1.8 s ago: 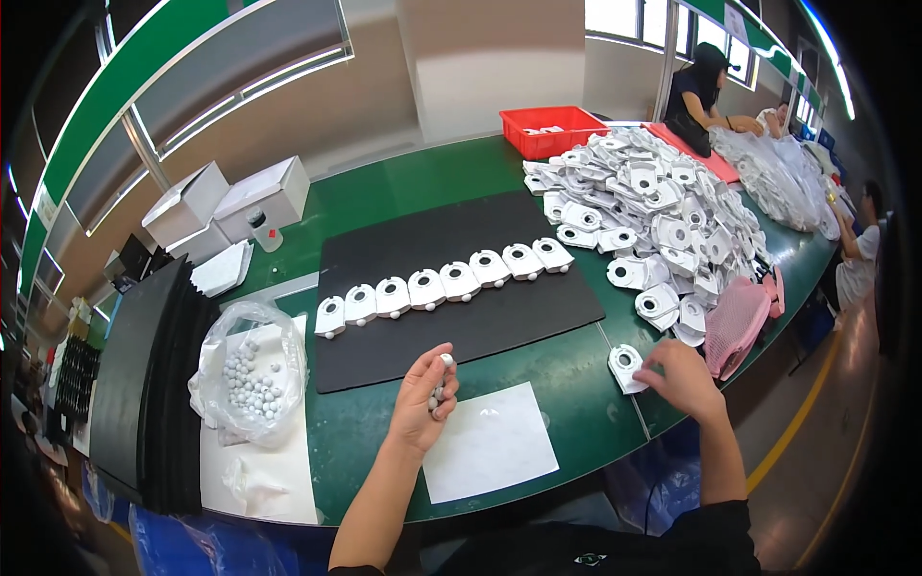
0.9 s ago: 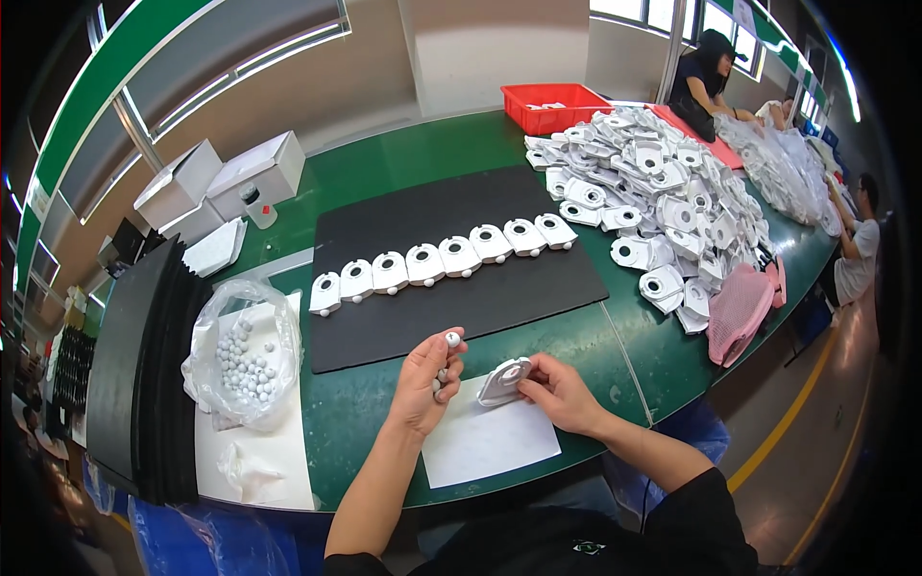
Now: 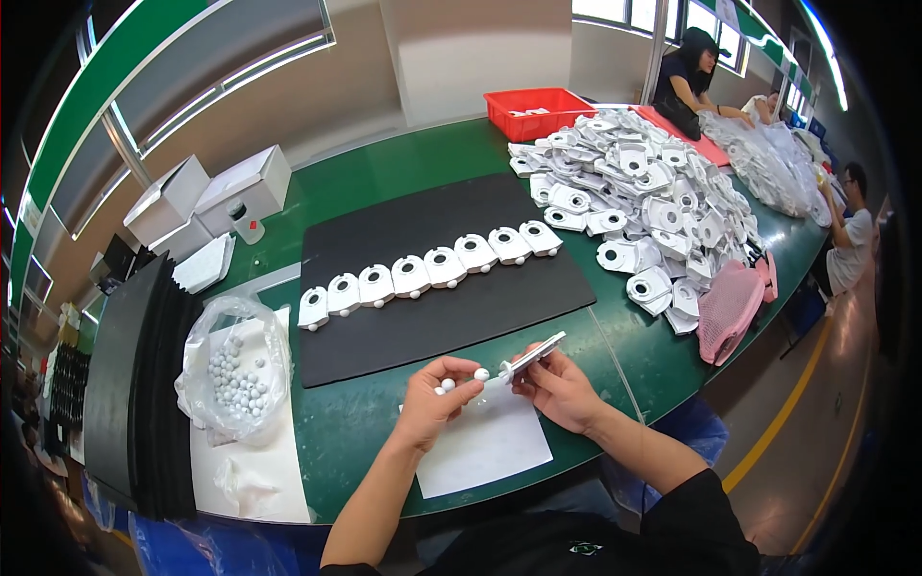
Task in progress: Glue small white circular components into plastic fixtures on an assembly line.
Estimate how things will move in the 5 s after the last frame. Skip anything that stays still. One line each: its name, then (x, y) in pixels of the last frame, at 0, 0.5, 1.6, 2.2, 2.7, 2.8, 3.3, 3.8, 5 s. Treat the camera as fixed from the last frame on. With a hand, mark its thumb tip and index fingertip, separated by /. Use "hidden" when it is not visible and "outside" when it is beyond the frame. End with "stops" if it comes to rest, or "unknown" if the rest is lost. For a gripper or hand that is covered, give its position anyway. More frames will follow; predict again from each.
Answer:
white plastic fixture: (532, 356) (528, 364) (532, 364) (469, 364) (332, 352) (326, 355) stops
white plastic fixture: (648, 289) (648, 289) (648, 289) (648, 289) (648, 289) (648, 289) (648, 289) (652, 289) (488, 393)
handful of small white balls: (455, 383) (458, 390) (458, 391) (442, 394) (419, 384) (416, 385) (422, 387) (435, 376) (433, 382)
left hand: (481, 383)/(476, 370) (489, 388)/(487, 383) (489, 393)/(483, 390) (473, 398)/(460, 391) (383, 350)/(414, 356) (389, 350)/(411, 357) (426, 365)/(422, 342) (420, 341)/(449, 355) (439, 358)/(443, 349)
right hand: (533, 366)/(527, 355) (532, 368)/(527, 362) (532, 369)/(529, 366) (479, 366)/(475, 360) (339, 345)/(342, 324) (332, 353)/(337, 333) (502, 289)/(493, 270) (671, 304)/(650, 273) (507, 395)/(505, 386)

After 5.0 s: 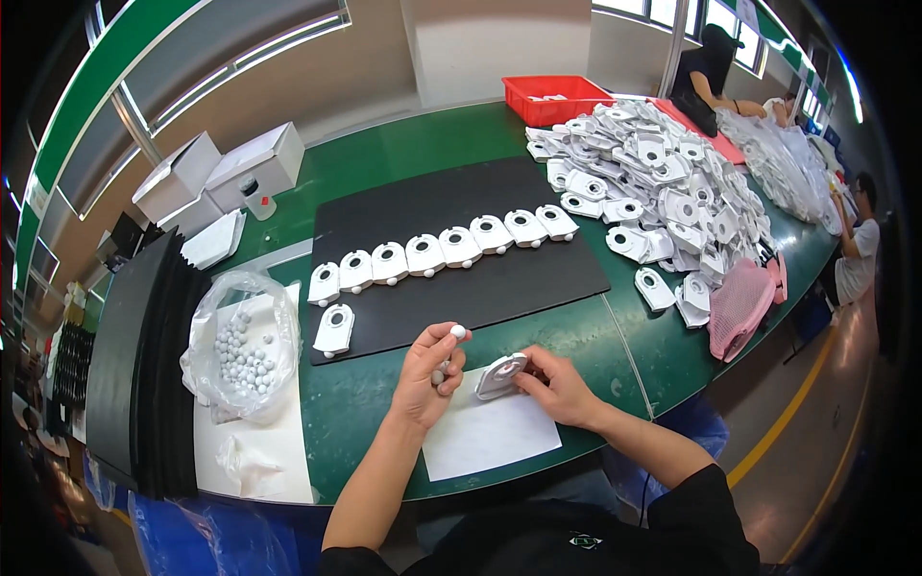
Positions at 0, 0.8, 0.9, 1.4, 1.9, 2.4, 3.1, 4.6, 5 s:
white plastic fixture: (500, 376) (543, 339) (544, 341) (528, 346) (409, 297) (363, 316) stops
white plastic fixture: (653, 289) (653, 289) (653, 289) (653, 289) (653, 289) (653, 289) (657, 303) (501, 383) (534, 344)
handful of small white balls: (445, 363) (467, 363) (472, 366) (467, 375) hidden hidden (444, 380) (463, 345) (490, 361)
left hand: (452, 338)/(456, 329) (491, 361)/(488, 353) (500, 367)/(494, 357) (512, 389)/(488, 382) (368, 329)/(337, 327) (348, 339)/(318, 350) (457, 357)/(459, 340) (462, 350)/(468, 337) (495, 374)/(489, 351)
right hand: (518, 378)/(516, 369) (545, 346)/(541, 338) (543, 348)/(539, 341) (535, 357)/(522, 346) (423, 301)/(424, 276) (378, 312)/(383, 299) (657, 313)/(665, 291) (522, 383)/(516, 373) (540, 351)/(533, 337)

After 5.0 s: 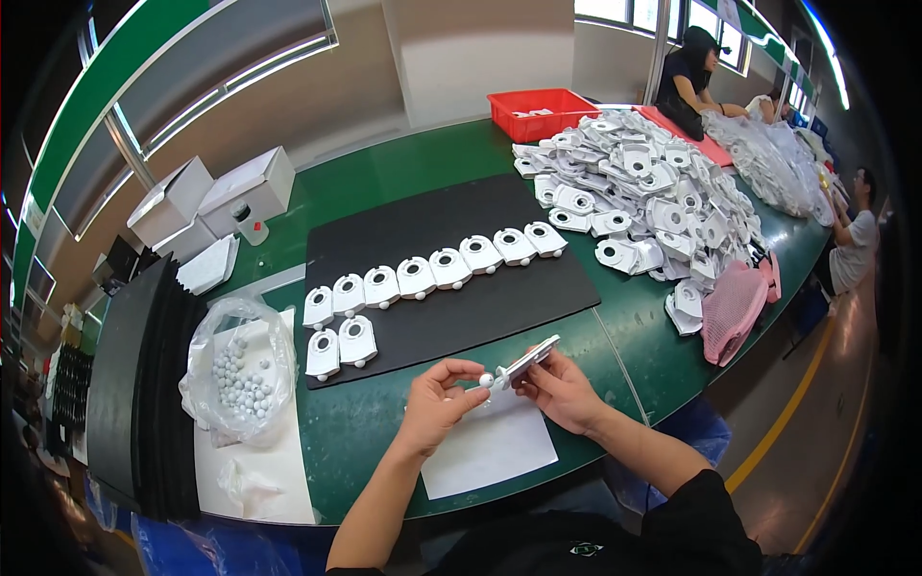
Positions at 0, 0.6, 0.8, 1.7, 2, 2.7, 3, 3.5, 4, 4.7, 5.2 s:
white plastic fixture: (526, 361) (523, 366) (506, 366) (394, 331) stops
white plastic fixture: (617, 255) (617, 255) (617, 255) (617, 255) (618, 249) (520, 377) (494, 393) (495, 407) (529, 358) (527, 362) (503, 359)
handful of small white balls: (484, 380) (473, 391) (459, 398) (430, 387) (442, 392) (450, 362) (450, 361) (455, 364) (483, 378) (487, 381) (459, 383)
left hand: (489, 392)/(483, 370) (499, 403)/(489, 379) (498, 408)/(486, 373) (442, 381)/(444, 358) (451, 368)/(455, 365) (452, 364)/(455, 351) (451, 364)/(454, 355) (452, 364)/(460, 353) (485, 386)/(484, 372) (491, 392)/(487, 376) (493, 403)/(478, 368)
right hand: (534, 368)/(526, 354) (531, 369)/(522, 356) (517, 371)/(505, 360) (453, 301)/(450, 286) (596, 262)/(597, 246) (542, 379)/(536, 371) (516, 395)/(513, 386) (516, 401)/(511, 391) (533, 368)/(522, 353) (532, 371)/(523, 356) (516, 367)/(504, 355)

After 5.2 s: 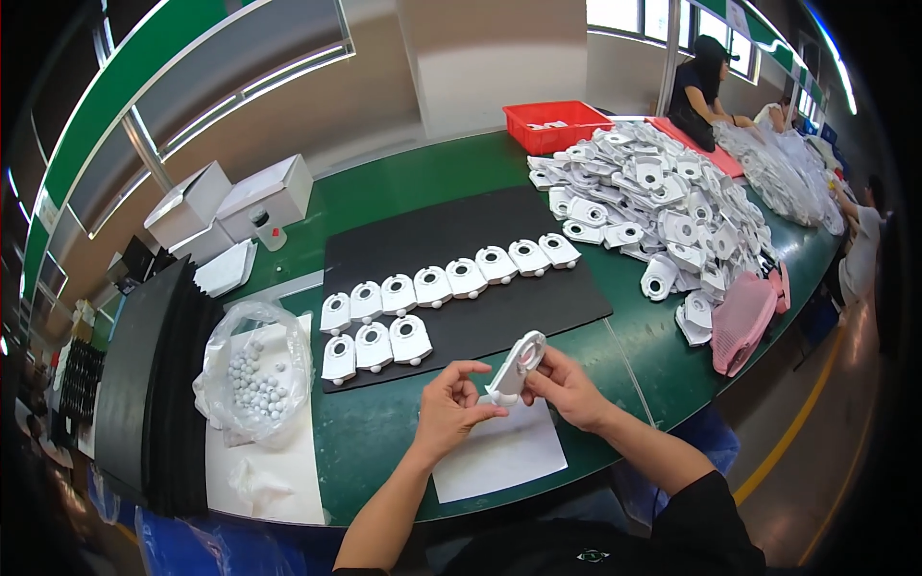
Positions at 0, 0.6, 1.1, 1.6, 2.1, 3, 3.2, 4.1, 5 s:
white plastic fixture: (516, 367) (451, 324) stops
white plastic fixture: (697, 312) (697, 312) (669, 323) (640, 333) (598, 357) (508, 402) (503, 412) hidden (490, 321)
handful of small white balls: (472, 390) (440, 392) (454, 375) (455, 371) (459, 367) (458, 365) (461, 364) (497, 392) (460, 376)
left hand: (506, 410)/(491, 376) (444, 363)/(453, 367) (448, 368)/(458, 371) (445, 364)/(459, 367) (456, 373)/(457, 362) (455, 370)/(457, 362) (458, 369)/(465, 356) (505, 405)/(496, 387) (423, 359)/(428, 353)
right hand: (529, 375)/(516, 364) (461, 317)/(463, 306) (660, 321)/(669, 310) (641, 348)/(651, 346) (613, 361)/(611, 352) (526, 408)/(523, 399) (524, 414)/(516, 404) unknown

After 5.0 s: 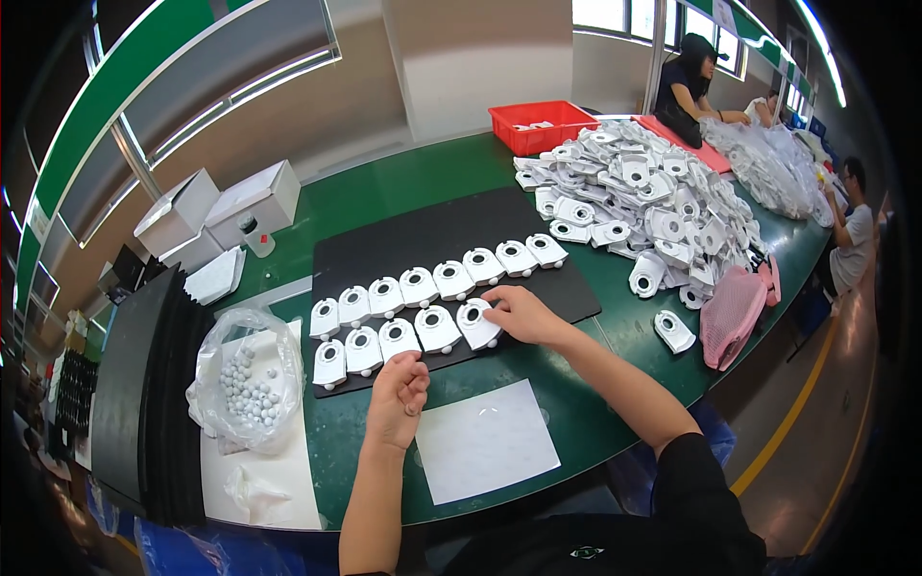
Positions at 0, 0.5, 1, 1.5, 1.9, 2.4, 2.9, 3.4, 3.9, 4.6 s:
white plastic fixture: (673, 331) (661, 338) (650, 345) (497, 396) (496, 404) (495, 410) (527, 370) (527, 374) (508, 370) (507, 306)
handful of small white balls: (450, 378) (429, 370) (443, 367) (437, 363) (439, 361) (449, 366) (490, 388) (492, 395) hidden hidden
left hand: (412, 361)/(418, 355) (431, 380)/(420, 356) (433, 366)/(445, 363) (431, 367)/(437, 356) (430, 363)/(443, 356) (446, 370)/(452, 357) (492, 398)/(491, 382) (494, 403)/(492, 391) (503, 421)/(467, 415) (269, 389)/(259, 380)
right hand: (488, 316)/(487, 299) (621, 317)/(622, 300) (658, 354)/(664, 340) (515, 405)/(514, 398) (514, 407)/(514, 398) (515, 411)/(511, 401) (530, 375)/(524, 371) (529, 378)/(525, 376) (516, 384)/(503, 370) (572, 292)/(570, 265)

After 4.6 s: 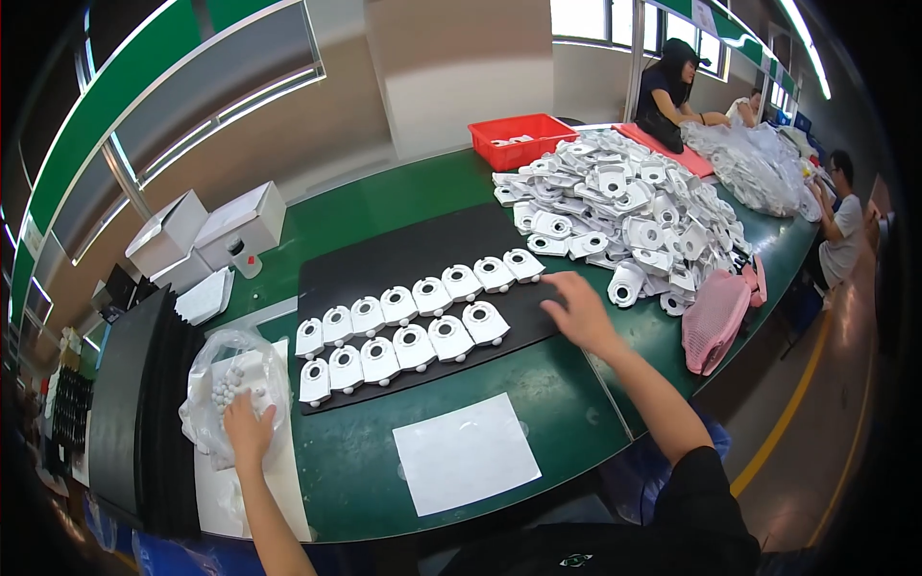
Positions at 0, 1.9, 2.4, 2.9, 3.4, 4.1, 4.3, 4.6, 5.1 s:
white plastic fixture: (625, 285) (479, 415) (481, 418) (509, 383) (504, 384) (514, 317) (527, 312) stops
handful of small white balls: hidden (429, 383) (438, 387) (460, 403) (448, 406) (432, 394) (427, 387) (431, 380) (438, 386)
left hand: (260, 406)/(250, 397) (425, 377)/(437, 373) (448, 393)/(444, 375) (482, 416)/(474, 395) (488, 421)/(476, 402) (463, 403)/(447, 370) (439, 392)/(434, 370) (435, 380)/(438, 372) (436, 378)/(445, 377)
right hand: (553, 305)/(550, 279) (497, 420)/(496, 411) (499, 420)/(493, 408) (515, 392)/(506, 377) (512, 392)/(501, 384) (531, 322)/(529, 301) (538, 305)/(539, 294) (562, 269)/(572, 254) (604, 272)/(605, 269)

